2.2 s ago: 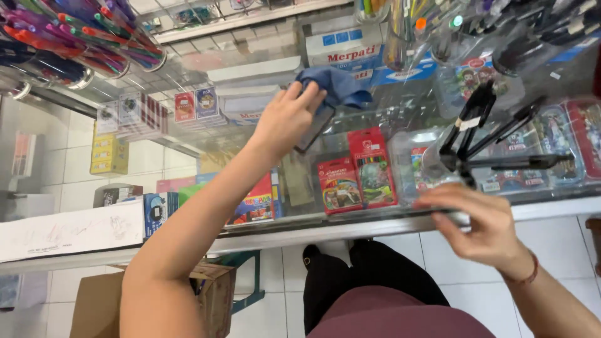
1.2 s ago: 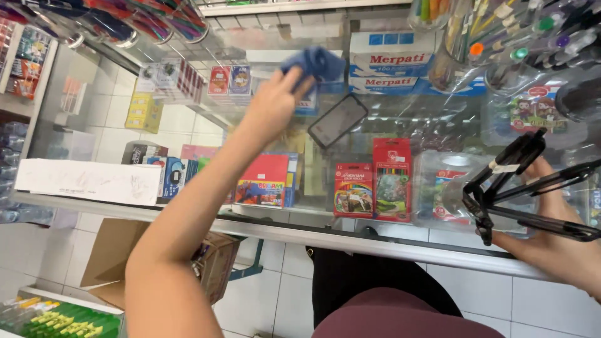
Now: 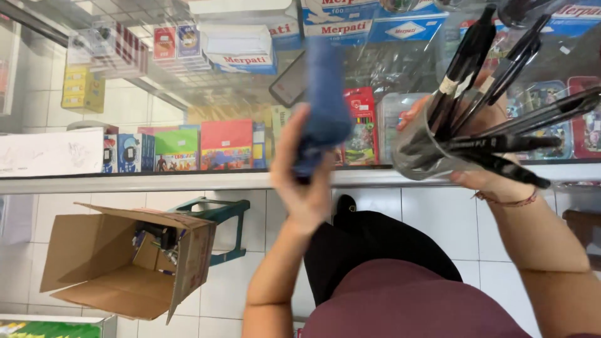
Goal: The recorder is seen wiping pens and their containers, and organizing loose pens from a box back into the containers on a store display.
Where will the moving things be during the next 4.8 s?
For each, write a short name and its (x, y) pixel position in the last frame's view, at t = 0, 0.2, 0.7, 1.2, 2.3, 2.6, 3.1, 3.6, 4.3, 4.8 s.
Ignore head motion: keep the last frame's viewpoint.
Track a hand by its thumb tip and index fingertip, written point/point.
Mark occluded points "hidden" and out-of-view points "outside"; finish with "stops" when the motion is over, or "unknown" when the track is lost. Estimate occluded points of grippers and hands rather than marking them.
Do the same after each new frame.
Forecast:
blue cloth: (324, 108) (406, 143) (409, 188) (349, 175) (376, 232) (374, 216) (378, 193) (409, 182) (418, 196) (393, 177)
clear glass of black pens: (434, 141) (443, 157) (477, 155) (440, 193) (446, 222) (426, 188) (438, 193) (448, 165) (486, 198) (490, 172)
left hand: (326, 152)/(291, 104) (429, 184)/(388, 100) (433, 211)/(440, 197) (354, 229)/(331, 166) (394, 218)/(388, 173) (388, 210)/(363, 171) (384, 172)/(403, 135) (422, 192)/(405, 152) (423, 147)/(445, 148) (401, 152)/(399, 160)
right hand: (450, 178)/(455, 82) (435, 182)/(464, 98) (475, 202)/(466, 98) (484, 186)/(425, 112) (493, 271)/(469, 136) (433, 237)/(464, 141) (447, 238)/(442, 136) (452, 198)/(461, 136) (466, 242)/(481, 139) (439, 181)/(513, 142)

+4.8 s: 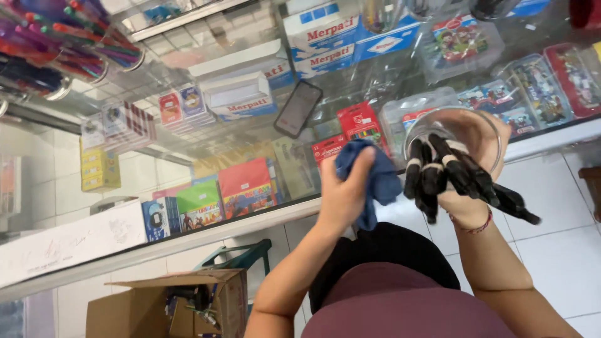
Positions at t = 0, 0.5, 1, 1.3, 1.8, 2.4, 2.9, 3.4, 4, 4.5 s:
blue cloth: (371, 177) (331, 161) (291, 147) stops
clear glass of black pens: (449, 150) (536, 172) outside outside (499, 147) (434, 175) (410, 170) (363, 143) (389, 142) (458, 68)
red checked cloth: (586, 13) (586, 13) outside (578, 61) (450, 150) (364, 193) (359, 194) (322, 180) (342, 132) (347, 91)
left hand: (374, 152)/(375, 160) (380, 149)/(393, 74) (580, 47)/outside (543, 81)/(563, 52) (439, 259)/(448, 154) (370, 215)/(358, 126) (373, 194)/(353, 163) (349, 177)/(320, 144) (337, 121)/(352, 113) (374, 132)/(352, 85)
right hand: (413, 170)/(464, 119) (528, 200)/(561, 147) outside outside (512, 212)/(456, 126) (488, 210)/(462, 123) (442, 178)/(411, 116) (399, 148)/(405, 104) (367, 190)/(383, 100) (459, 93)/(473, 19)

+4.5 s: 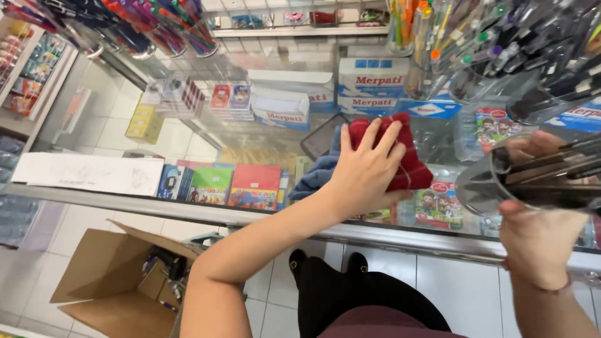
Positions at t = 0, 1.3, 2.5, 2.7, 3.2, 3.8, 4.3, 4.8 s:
blue cloth: (317, 174) (317, 174) (317, 174) (317, 174) (317, 174) (317, 174) (317, 174) (336, 168)
clear glass of black pens: (502, 180) (242, 42) (244, 39) (245, 33) stops
red checked cloth: (394, 152) (376, 157) stops
clear glass of colored gel pens: (427, 75) (427, 75) (427, 75) (427, 75) (427, 75) (424, 77) (462, 134) (509, 207)
left hand: (406, 197)/(402, 147) (197, 63)/(190, 39) (193, 66)/(191, 45) (188, 69)/(187, 54) (351, 95)/(350, 58) (419, 93)/(414, 60) (450, 159)/(465, 93) (346, 191)/(344, 161)
right hand: (496, 201)/(536, 140) (238, 53)/(247, 25) (240, 59)/(256, 18) (246, 64)/(266, 25) (375, 177)/(373, 151) (508, 212)/(511, 188) (442, 156)/(486, 99) (527, 220)/(528, 174)

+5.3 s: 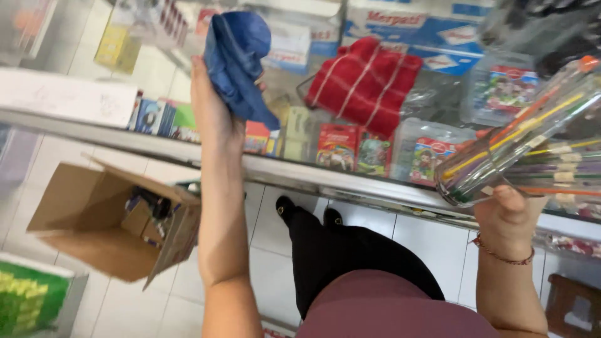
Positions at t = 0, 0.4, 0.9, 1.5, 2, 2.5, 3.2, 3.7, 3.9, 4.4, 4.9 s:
blue cloth: (239, 64) (274, 174) (236, 208) (189, 205) (253, 170) hidden hidden (312, 207) (306, 183) (370, 169) (355, 185)
clear glass of colored gel pens: (479, 169) (412, 169) (279, 142) (230, 199) (280, 169) (283, 149) (342, 154) (358, 183) (365, 176) (453, 170) (406, 183)
left hand: (198, 59)/(234, 48) (350, 208)/(312, 142) (281, 212)/(291, 204) (221, 233)/(208, 216) (276, 217)/(244, 186) (260, 126)/(276, 123) (306, 186)/(300, 155) (318, 143)/(333, 143) (316, 164)/(322, 130) (352, 204)/(360, 166) (353, 186)/(372, 153)
right hand: (494, 190)/(503, 145) (429, 157)/(396, 110) (322, 135)/(287, 134) (281, 205)/(242, 138) (289, 207)/(291, 117) (325, 209)/(375, 118) (320, 187)/(376, 125) (383, 200)/(402, 154) (410, 198)/(410, 141) (412, 220)/(425, 155) (423, 250)/(438, 147)

